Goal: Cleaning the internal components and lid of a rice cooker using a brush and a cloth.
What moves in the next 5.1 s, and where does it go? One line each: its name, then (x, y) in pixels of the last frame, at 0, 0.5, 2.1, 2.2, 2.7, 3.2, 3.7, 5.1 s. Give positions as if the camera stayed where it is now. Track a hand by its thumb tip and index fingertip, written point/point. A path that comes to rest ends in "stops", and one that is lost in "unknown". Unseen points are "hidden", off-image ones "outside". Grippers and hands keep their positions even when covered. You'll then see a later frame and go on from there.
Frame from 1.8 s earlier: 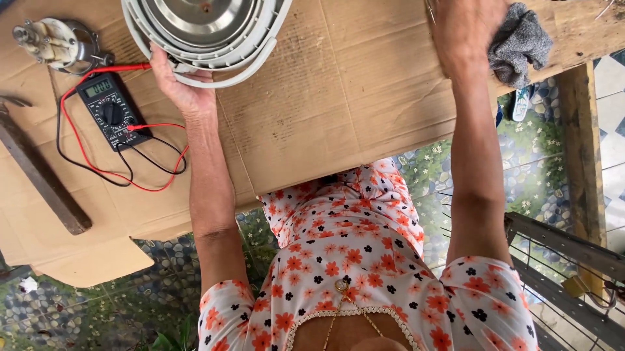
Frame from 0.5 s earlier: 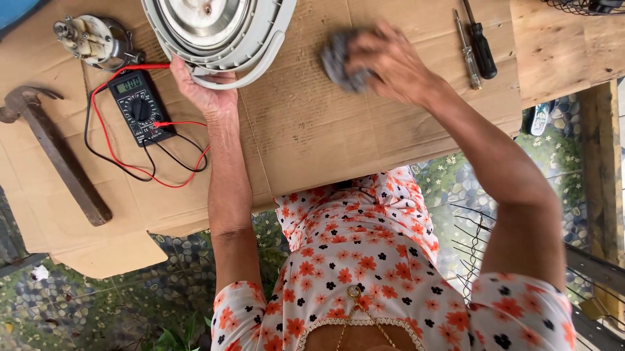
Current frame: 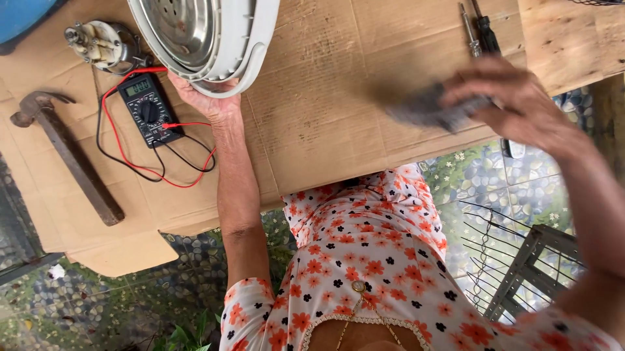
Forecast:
grey cooker with steel inner pot: (203, 31) (190, 40) (139, 58) (139, 58) (156, 61) (244, 45) (293, 45) (301, 40)
grey cloth: (435, 107) hidden hidden hidden (253, 80) (308, 147) (462, 120) (467, 134)
pair of screwdrivers (black and clear handles): (481, 35) (481, 35) (481, 35) (481, 35) (481, 35) (481, 35) (481, 35) (469, 64)
left hand: (173, 65)/(183, 42) (175, 73)/(184, 47) (106, 94)/(114, 67) (103, 92)/(109, 65) (118, 93)/(133, 66) (197, 63)/(201, 45) (242, 39)/(245, 28) (491, 66)/(481, 65)
right hand: (479, 107)/(451, 103) (261, 25)/(259, 14) unknown

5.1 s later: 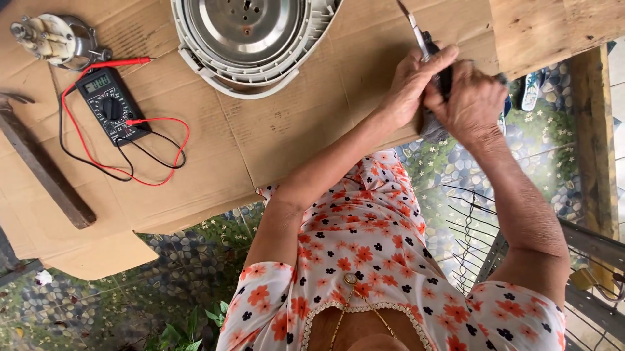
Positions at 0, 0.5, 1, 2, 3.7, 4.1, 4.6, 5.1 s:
grey cooker with steel inner pot: (254, 34) (254, 34) (254, 34) (254, 34) (264, 22) (287, 48) (318, 41) (323, 40)
grey cloth: (436, 125) (409, 11) (498, 63) (512, 37) stops
pair of screwdrivers (black and clear handles): (432, 54) (362, 60) (386, 62) (457, 18) (451, 10) stops
left hand: (452, 56)/(444, 55) (376, 60)/(380, 56) (401, 56)/(399, 60) outside/(460, 3) (147, 46)/(130, 23) (191, 52)/(185, 32) (194, 80)/(181, 57) (185, 125)/(180, 114)
right hand: (421, 86)/(454, 81) outside/(481, 7) (517, 88)/(516, 67) (454, 22)/outside outside outside outside outside

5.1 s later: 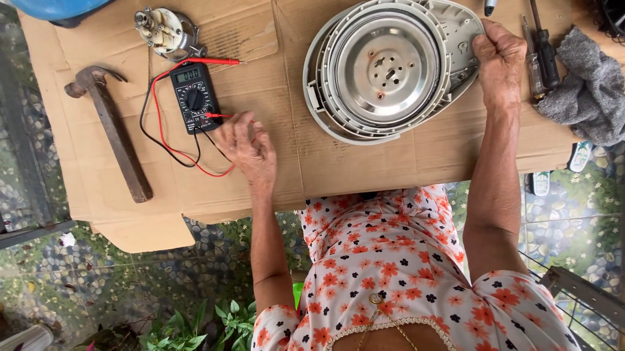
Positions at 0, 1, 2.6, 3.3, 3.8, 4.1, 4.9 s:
black-handled paintbrush: hidden hidden hidden (443, 21) outside outside outside
left hand: (256, 125)/(255, 114) (338, 53)/(331, 43) (320, 67)/(312, 28) (320, 67)/(311, 32) (313, 63)/(312, 32) (305, 55)/(310, 31) (308, 66)/(308, 30)
right hand: (473, 38)/(473, 18) (475, 68)/(491, 40) outside/(532, 29) outside/(450, 9) outside outside outside

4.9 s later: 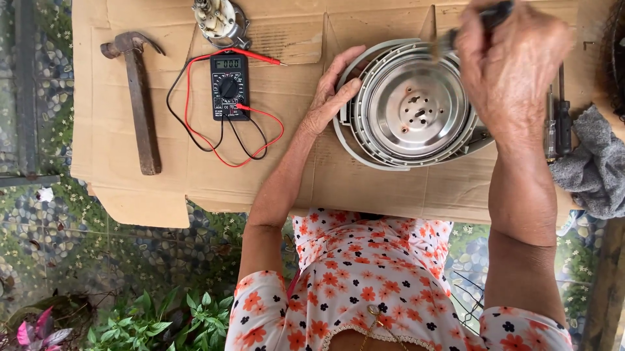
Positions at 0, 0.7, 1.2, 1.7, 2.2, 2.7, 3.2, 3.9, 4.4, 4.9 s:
black-handled paintbrush: (469, 29) (395, 95) (458, 47) (440, 57) (480, 72) (440, 135) (406, 100) (404, 92) (354, 61) (525, 64)
left hand: (357, 83)/(363, 50) (352, 101)/(359, 52) (352, 100)/(361, 51) (352, 100)/(360, 51) (351, 100)/(361, 52) (351, 99)/(360, 51) (351, 99)/(360, 51) (352, 100)/(362, 51) (355, 112)/(354, 57) (354, 107)/(366, 50)
right hand: (469, 10)/(471, 25) (391, 92)/(406, 114) (467, 35)/(457, 57) (437, 38)/(431, 62) (478, 58)/(475, 65) (448, 131)/(459, 144) (410, 96)/(402, 98) (410, 68)/(405, 80) (353, 27)/(366, 47) (543, 46)/(545, 86)

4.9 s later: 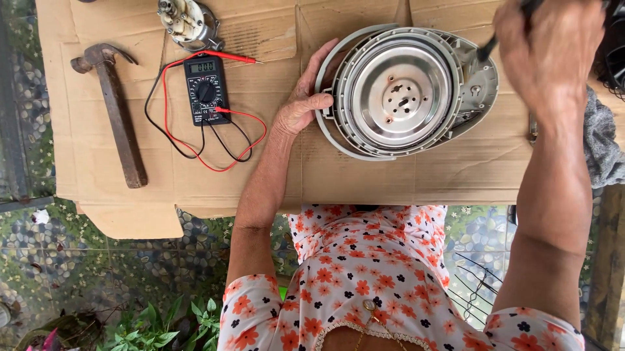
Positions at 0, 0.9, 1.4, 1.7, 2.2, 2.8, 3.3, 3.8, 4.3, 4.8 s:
black-handled paintbrush: (498, 39) (391, 145) (507, 65) (514, 54) (524, 79) (542, 82) (522, 111) (504, 124) (509, 121) (544, 88)
right hand: (514, 19)/(520, 60) (391, 134)/(417, 165) (518, 54)/(512, 62) (514, 39)/(508, 46) (539, 48)/(521, 59) (568, 53)/(557, 64) (543, 91)/(531, 96) (528, 106)/(524, 109) (525, 108)/(518, 111) (560, 79)/(550, 84)

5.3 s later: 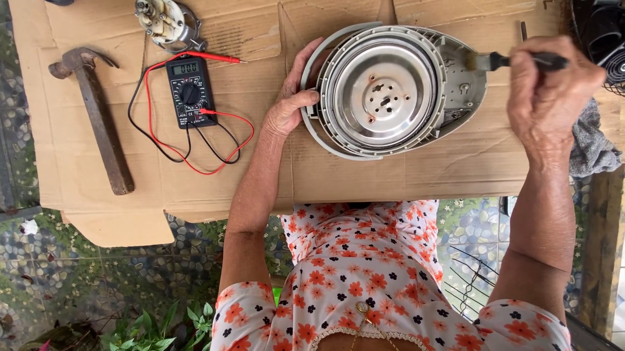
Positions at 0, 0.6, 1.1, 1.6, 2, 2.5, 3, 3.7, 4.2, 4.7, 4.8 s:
black-handled paintbrush: (513, 61) (510, 28) (427, 10) (314, 121) (383, 159) (371, 163) (461, 169) (443, 170) (460, 159) (467, 173) (440, 174)
left hand: (320, 96)/(322, 39) (320, 96)/(324, 38) (321, 95)/(325, 39) (282, 55)/(322, 39) (317, 86)/(323, 38) stops
right hand: (521, 46)/(521, 53) (517, 19)/(508, 24) outside/(455, 7) (308, 110)/(311, 110) (366, 161)/(366, 157) (383, 165)/(377, 173) (459, 180)/(457, 174) (449, 171)/(446, 169) (466, 153)/(459, 157) (465, 175)/(465, 177) (442, 182)/(445, 182)

